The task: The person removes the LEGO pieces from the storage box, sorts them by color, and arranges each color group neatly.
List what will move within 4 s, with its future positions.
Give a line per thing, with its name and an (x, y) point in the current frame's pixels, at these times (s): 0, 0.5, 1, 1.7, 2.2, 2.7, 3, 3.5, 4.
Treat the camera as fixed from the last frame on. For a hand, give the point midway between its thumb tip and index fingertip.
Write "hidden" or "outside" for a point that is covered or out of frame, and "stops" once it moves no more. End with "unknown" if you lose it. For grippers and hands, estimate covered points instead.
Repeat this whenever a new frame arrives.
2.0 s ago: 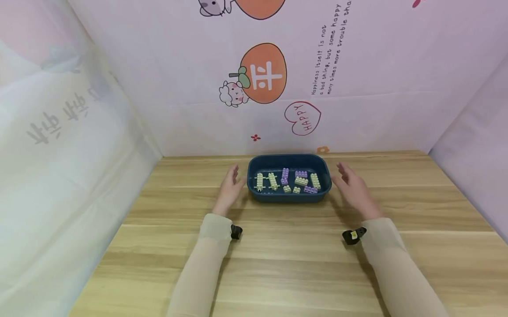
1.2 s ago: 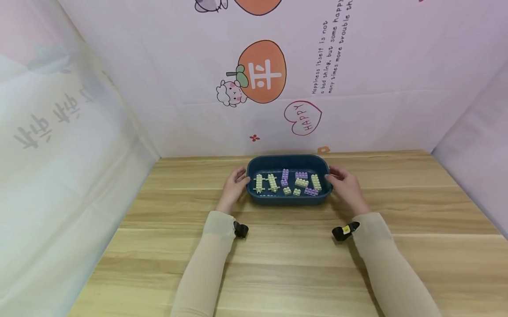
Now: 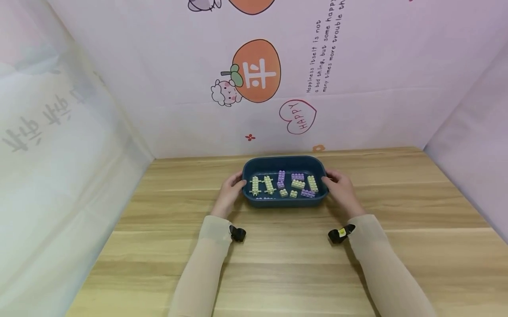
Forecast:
right hand: (329, 173) (329, 174) (330, 166) (302, 165) (281, 171) (266, 178) (261, 181) (259, 184) (258, 185)

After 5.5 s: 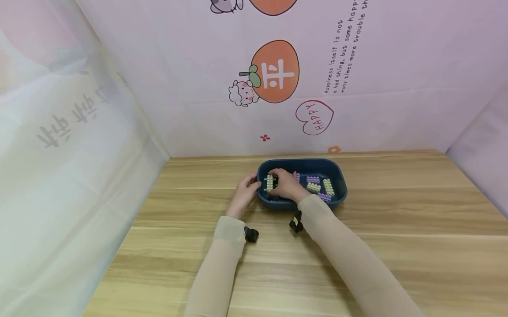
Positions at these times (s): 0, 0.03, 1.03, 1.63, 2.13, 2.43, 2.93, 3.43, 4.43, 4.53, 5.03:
pale yellow LEGO chassis with axles: (270, 183) (270, 183) (274, 175) (282, 181) (287, 196) (286, 205) (284, 218) (280, 228) (277, 231) stops
right hand: (273, 183) (273, 182) (277, 175) (286, 181) (290, 196) (290, 206) (287, 219) (283, 229) (280, 232) stops

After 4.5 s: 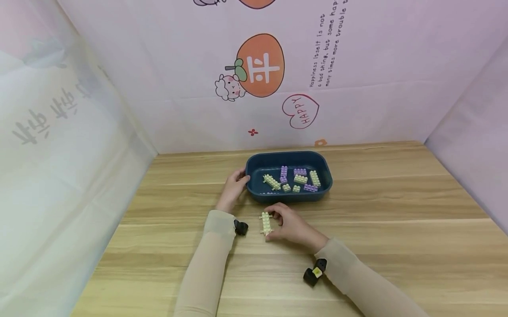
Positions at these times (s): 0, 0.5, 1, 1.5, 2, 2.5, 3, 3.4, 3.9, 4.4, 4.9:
right hand: (269, 225) (268, 225) (270, 223) (274, 218) (273, 212) (271, 197) (271, 183) (271, 175) (273, 172) (274, 178) (274, 180)

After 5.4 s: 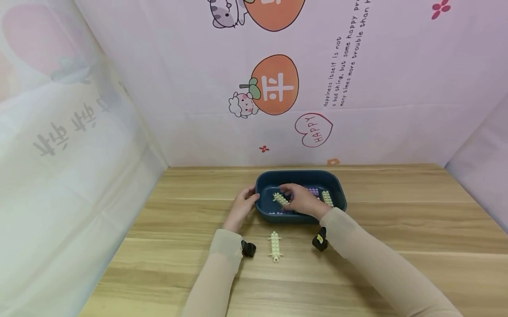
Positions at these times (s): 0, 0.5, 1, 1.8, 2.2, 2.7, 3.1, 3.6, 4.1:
pale yellow LEGO chassis with axles: (282, 200) (281, 200) (280, 201) (278, 201) (280, 200) (279, 193) (281, 192) (289, 197) (298, 215)
right hand: (286, 198) (286, 200) (284, 200) (285, 202) (285, 202) (286, 195) (289, 194) (298, 199) (307, 217)

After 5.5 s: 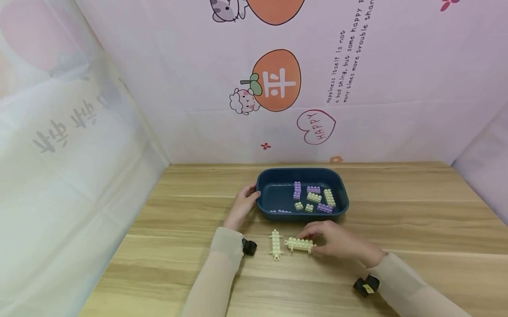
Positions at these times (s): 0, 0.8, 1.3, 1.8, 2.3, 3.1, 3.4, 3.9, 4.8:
right hand: (308, 245) (306, 246) (304, 244) (304, 244) (310, 237) (305, 201) (305, 199) (305, 200) (305, 205)

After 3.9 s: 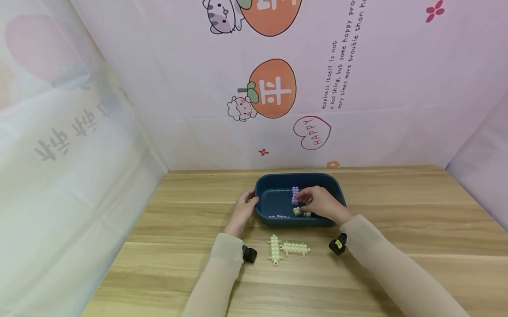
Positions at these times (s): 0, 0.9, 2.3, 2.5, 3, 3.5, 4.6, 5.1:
small square pale yellow LEGO brick: (297, 211) (297, 210) (296, 198) (298, 194) (310, 200) (321, 231) (318, 244) (317, 245)
right hand: (303, 204) (303, 209) (302, 199) (304, 195) (317, 201) (326, 232) (324, 245) (322, 246)

